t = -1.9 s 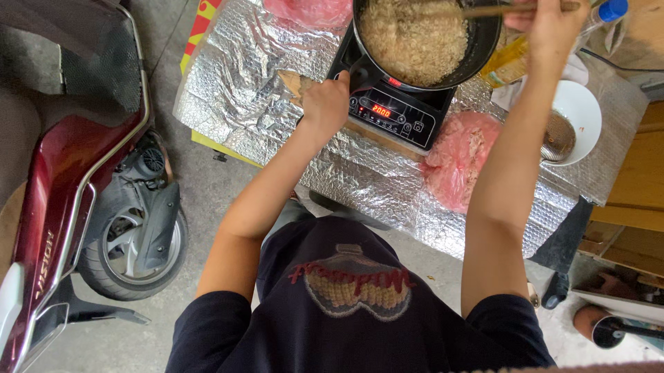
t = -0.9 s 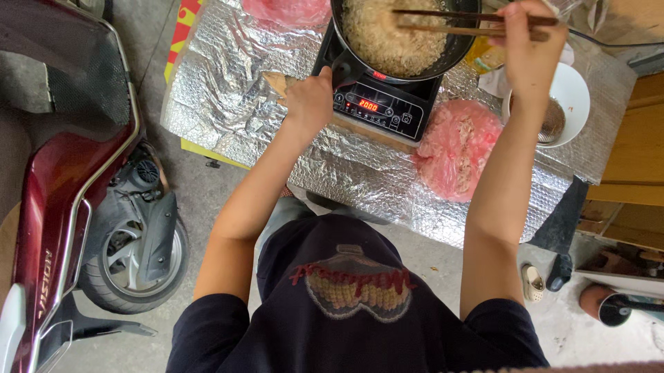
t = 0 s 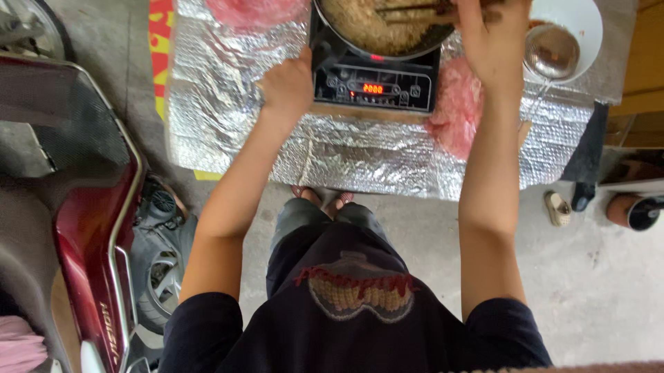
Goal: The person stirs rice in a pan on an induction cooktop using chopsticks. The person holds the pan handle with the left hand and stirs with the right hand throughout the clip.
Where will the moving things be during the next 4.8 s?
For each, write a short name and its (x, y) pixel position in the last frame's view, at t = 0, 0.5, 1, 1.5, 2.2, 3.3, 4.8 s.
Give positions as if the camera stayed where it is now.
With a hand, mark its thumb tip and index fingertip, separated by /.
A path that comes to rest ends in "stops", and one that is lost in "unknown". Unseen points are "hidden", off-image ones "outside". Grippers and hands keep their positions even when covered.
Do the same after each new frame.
pair of wooden chopsticks: (436, 13) (440, 13) (443, 12) (447, 11) (492, 0) outside (464, 15)
left hand: (300, 70)/(302, 60) (306, 69)/(309, 56) (310, 66)/(311, 50) (312, 83)/(301, 61) (315, 86)/(309, 73) stops

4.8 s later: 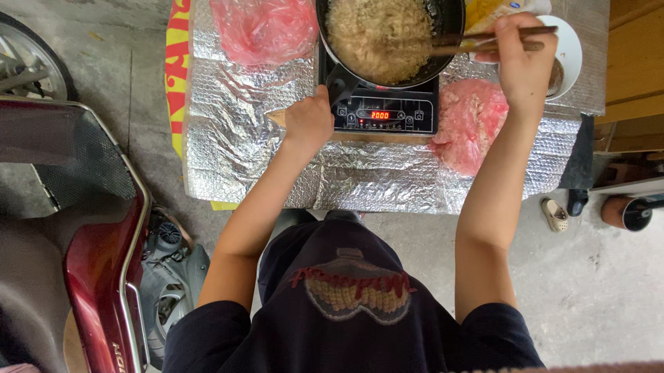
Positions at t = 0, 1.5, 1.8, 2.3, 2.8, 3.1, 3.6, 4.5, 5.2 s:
pair of wooden chopsticks: (472, 42) (457, 46) (411, 53) (430, 52) (458, 19) (467, 4) outside (457, 30) (482, 40)
right hand: (502, 22)/(492, 30) (488, 36)/(480, 39) (431, 51)/(428, 52) (435, 50)/(437, 53) (471, 17)/(468, 18) outside/(481, 1) outside (482, 21)/(476, 23) (497, 17)/(495, 28)

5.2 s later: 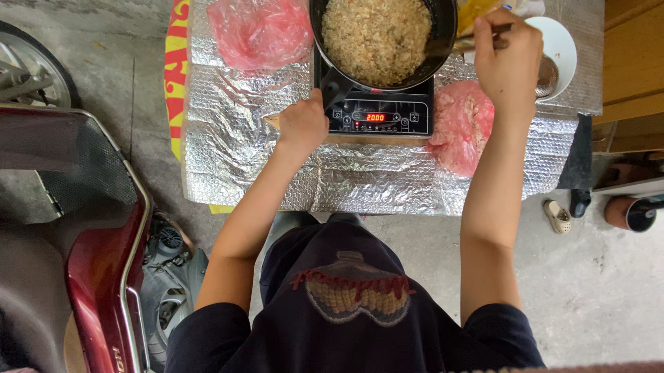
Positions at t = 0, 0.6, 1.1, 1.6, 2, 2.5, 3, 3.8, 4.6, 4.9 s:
pair of wooden chopsticks: (469, 42) (466, 39) (456, 73) (466, 39) (476, 57) (392, 68) (444, 51) (471, 67) (481, 49) (444, 59)
left hand: (322, 116)/(312, 103) (316, 108)/(306, 90) (311, 103)/(303, 88) (312, 103)/(302, 89) (309, 102)/(302, 90) stops
right hand: (483, 19)/(481, 30) (491, 33)/(484, 35) (473, 56)/(465, 60) (484, 40)/(477, 40) (495, 44)/(489, 50) (422, 65)/(417, 66) (464, 50)/(459, 49) (478, 53)/(474, 55) (497, 31)/(495, 36) (460, 43)/(453, 48)

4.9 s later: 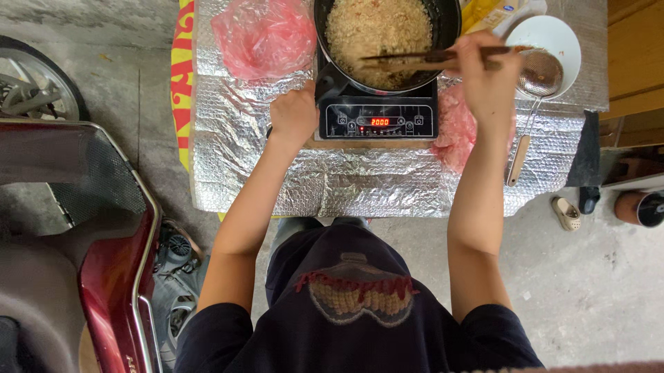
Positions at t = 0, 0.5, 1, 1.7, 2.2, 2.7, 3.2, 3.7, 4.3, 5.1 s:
pair of wooden chopsticks: (444, 59) (470, 46) (450, 16) outside (459, 28) (472, 54) (455, 86) (458, 84) (456, 85) (420, 44)
right hand: (459, 43)/(452, 49) (487, 38)/(483, 41) (484, 14)/(478, 15) outside (497, 2)/(486, 10) (476, 53)/(471, 51) (462, 104)/(458, 101) (462, 104)/(460, 102) (461, 103)/(458, 101) (429, 55)/(427, 50)

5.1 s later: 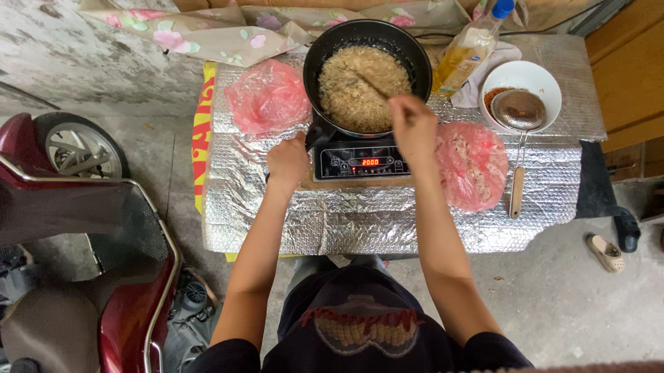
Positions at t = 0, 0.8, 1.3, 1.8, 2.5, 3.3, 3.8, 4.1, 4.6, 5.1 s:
pair of wooden chopsticks: (382, 94) (366, 82) (395, 84) (393, 81) (420, 90) (406, 83) (412, 95) (425, 84) (389, 87) (424, 76)
right hand: (391, 102)/(390, 99) (377, 76)/(376, 77) (412, 77)/(411, 78) (407, 74)/(404, 77) (421, 65)/(424, 72) (420, 68)/(418, 72) (431, 62)/(426, 75) (430, 62)/(430, 69) (412, 76)/(406, 80) (452, 68)/(442, 72)

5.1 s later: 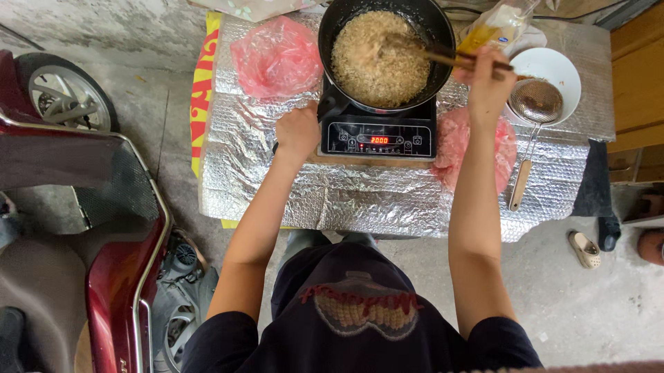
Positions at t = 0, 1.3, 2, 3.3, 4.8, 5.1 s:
pair of wooden chopsticks: (452, 58) (408, 54) (420, 66) (457, 46) (441, 69) (472, 51)
right hand: (484, 53)/(472, 56) (435, 19)/(427, 30) (442, 50)/(434, 56) (473, 44)/(471, 47) (468, 37)/(458, 47) (488, 34)/(486, 43)

